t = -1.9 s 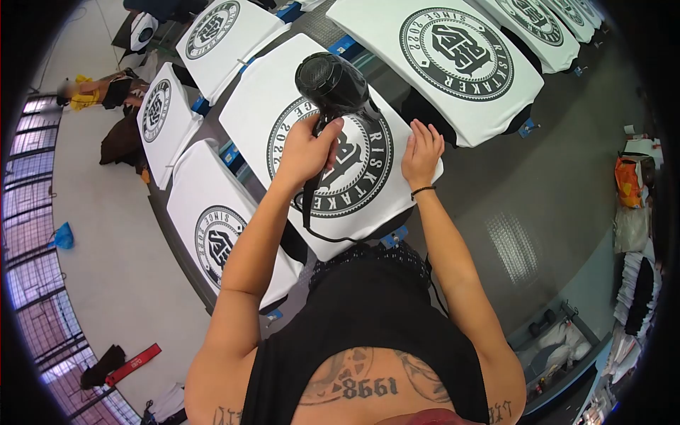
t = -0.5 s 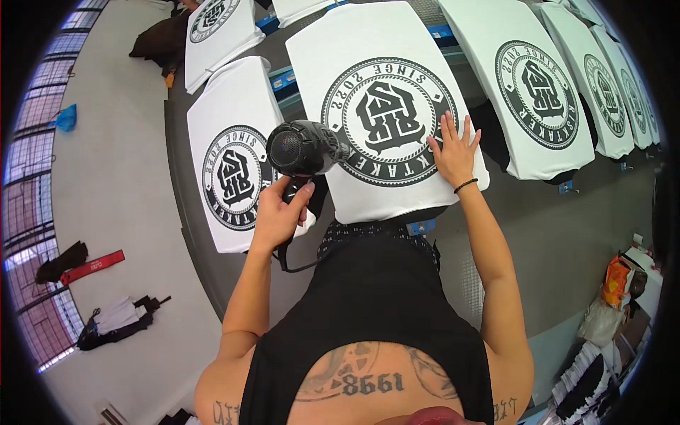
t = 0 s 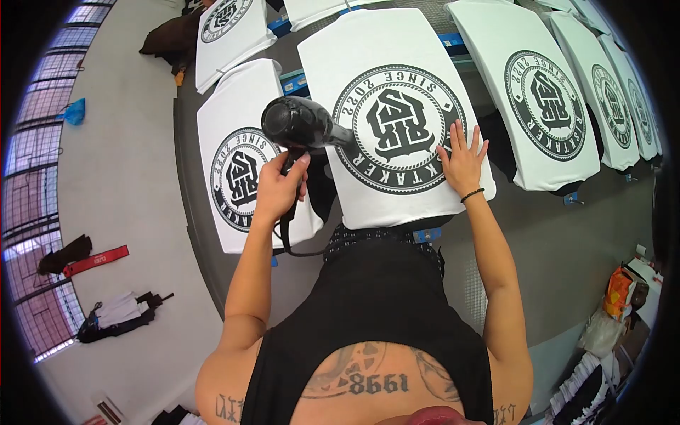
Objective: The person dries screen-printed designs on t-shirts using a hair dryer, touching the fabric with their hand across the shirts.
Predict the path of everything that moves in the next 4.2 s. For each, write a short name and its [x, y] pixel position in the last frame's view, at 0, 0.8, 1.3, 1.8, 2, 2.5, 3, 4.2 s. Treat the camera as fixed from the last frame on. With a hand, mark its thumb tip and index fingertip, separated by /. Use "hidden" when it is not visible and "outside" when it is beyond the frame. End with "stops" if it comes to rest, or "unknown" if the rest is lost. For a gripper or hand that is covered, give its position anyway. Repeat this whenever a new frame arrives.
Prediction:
black corded hair dryer: [299, 125] [322, 164] [436, 147] [482, 80] [485, 71] [475, 124] [355, 159] [357, 31]
left hand: [307, 157]/[306, 168] [325, 198]/[323, 204] [427, 186]/[418, 187] [473, 112]/[458, 120] [476, 98]/[461, 106] [457, 156]/[440, 164] [348, 195]/[346, 192] [361, 55]/[355, 69]
right hand: [440, 148]/[453, 125] [448, 155]/[462, 136] [471, 163]/[477, 151] [481, 169]/[487, 154] [481, 169]/[487, 154] [485, 175]/[491, 158] [448, 151]/[458, 131] [437, 138]/[454, 118]

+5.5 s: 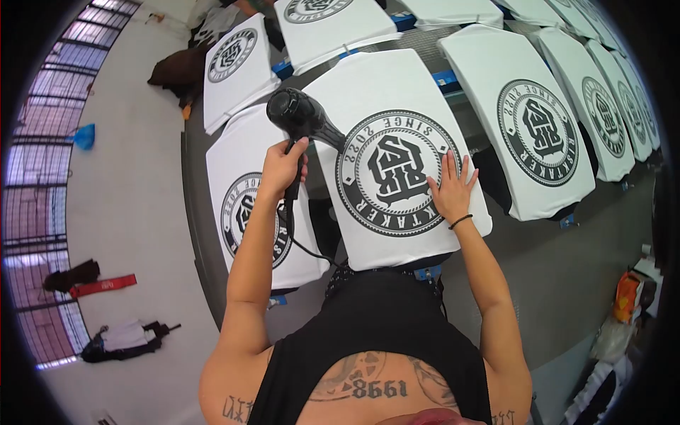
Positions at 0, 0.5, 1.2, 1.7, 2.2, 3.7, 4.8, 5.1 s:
black corded hair dryer: [299, 116] [315, 172] [387, 137] [353, 188] [403, 117] [278, 216] [424, 141] [408, 170]
left hand: [306, 139]/[305, 153] [323, 202]/[321, 212] [383, 165]/[375, 176] [352, 220]/[348, 222] [403, 153]/[395, 161] [283, 239]/[287, 241] [435, 174]/[429, 189] [423, 196]/[420, 213]

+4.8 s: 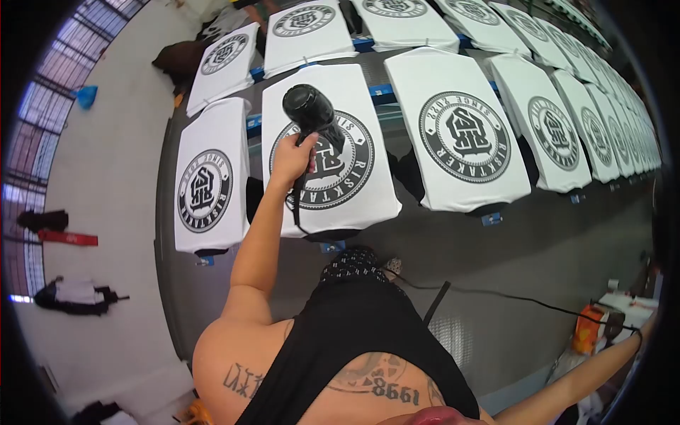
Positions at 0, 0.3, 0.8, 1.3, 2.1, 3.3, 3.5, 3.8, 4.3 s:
black corded hair dryer: [310, 112] [299, 133] [269, 112] [372, 114] [447, 116] [526, 96] [524, 90] [522, 92] [523, 114]
left hand: [317, 135]/[315, 149] [309, 154]/[307, 168] [282, 129]/[283, 142] [388, 139]/[383, 147] [462, 144]/[455, 149] [529, 119]/[521, 120] [527, 113]/[519, 114] [526, 116]/[518, 118] [527, 139]/[516, 140]

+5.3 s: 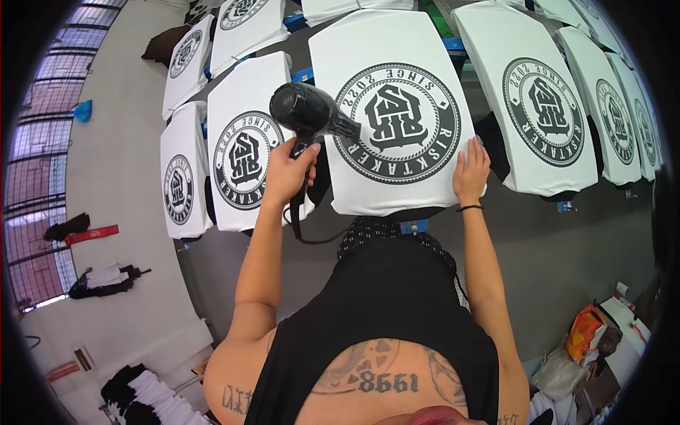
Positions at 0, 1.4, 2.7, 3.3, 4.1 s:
black corded hair dryer: [305, 110] [452, 106] [422, 120] [305, 146] [299, 58]
left hand: [319, 147]/[314, 150] [446, 150]/[434, 146] [415, 166]/[402, 159] [316, 183]/[311, 184] [310, 85]/[305, 94]
right hand: [460, 153]/[470, 140] [473, 157]/[479, 145] [457, 143]/[463, 125] [432, 145]/[447, 123] unknown

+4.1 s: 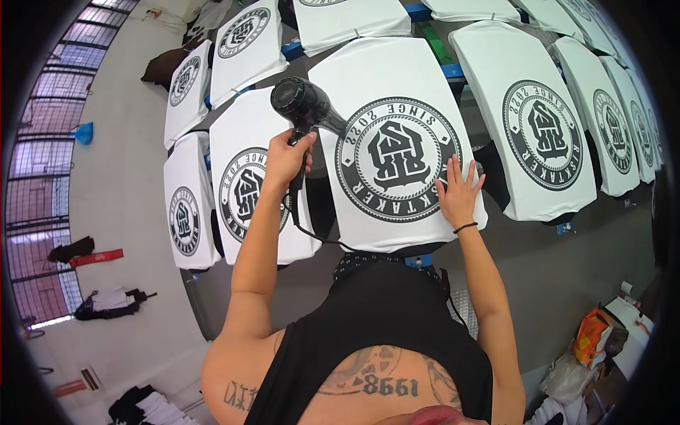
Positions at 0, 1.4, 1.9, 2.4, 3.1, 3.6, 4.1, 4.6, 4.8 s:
black corded hair dryer: [302, 105] [454, 97] [453, 87] [391, 74] [328, 123] [341, 157] [398, 157] [385, 94] [371, 110]
left hand: [315, 134]/[310, 143] [442, 132]/[433, 134] [442, 119]/[431, 123] [393, 106]/[387, 111] [339, 156]/[333, 153] [352, 197]/[345, 199] [400, 203]/[390, 195] [391, 131]/[384, 133] [379, 148]/[372, 150]

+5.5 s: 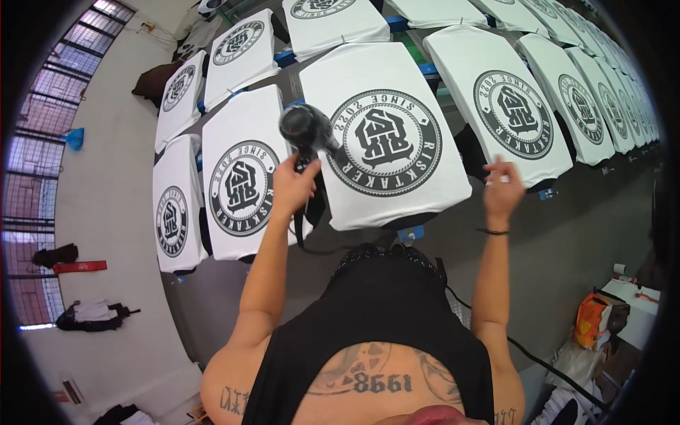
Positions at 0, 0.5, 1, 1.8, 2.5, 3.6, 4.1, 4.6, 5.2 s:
black corded hair dryer: [307, 131] [334, 172] [434, 110] [504, 76] [558, 124] [565, 78] [573, 86] [574, 113] [553, 125]
left hand: [318, 161]/[309, 160] [342, 208]/[337, 206] [448, 146]/[437, 151] [519, 103]/[507, 106] [571, 148]/[562, 150] [574, 101]/[567, 104] [580, 111]/[573, 112] [584, 141]/[574, 140] [567, 151]/[555, 154]

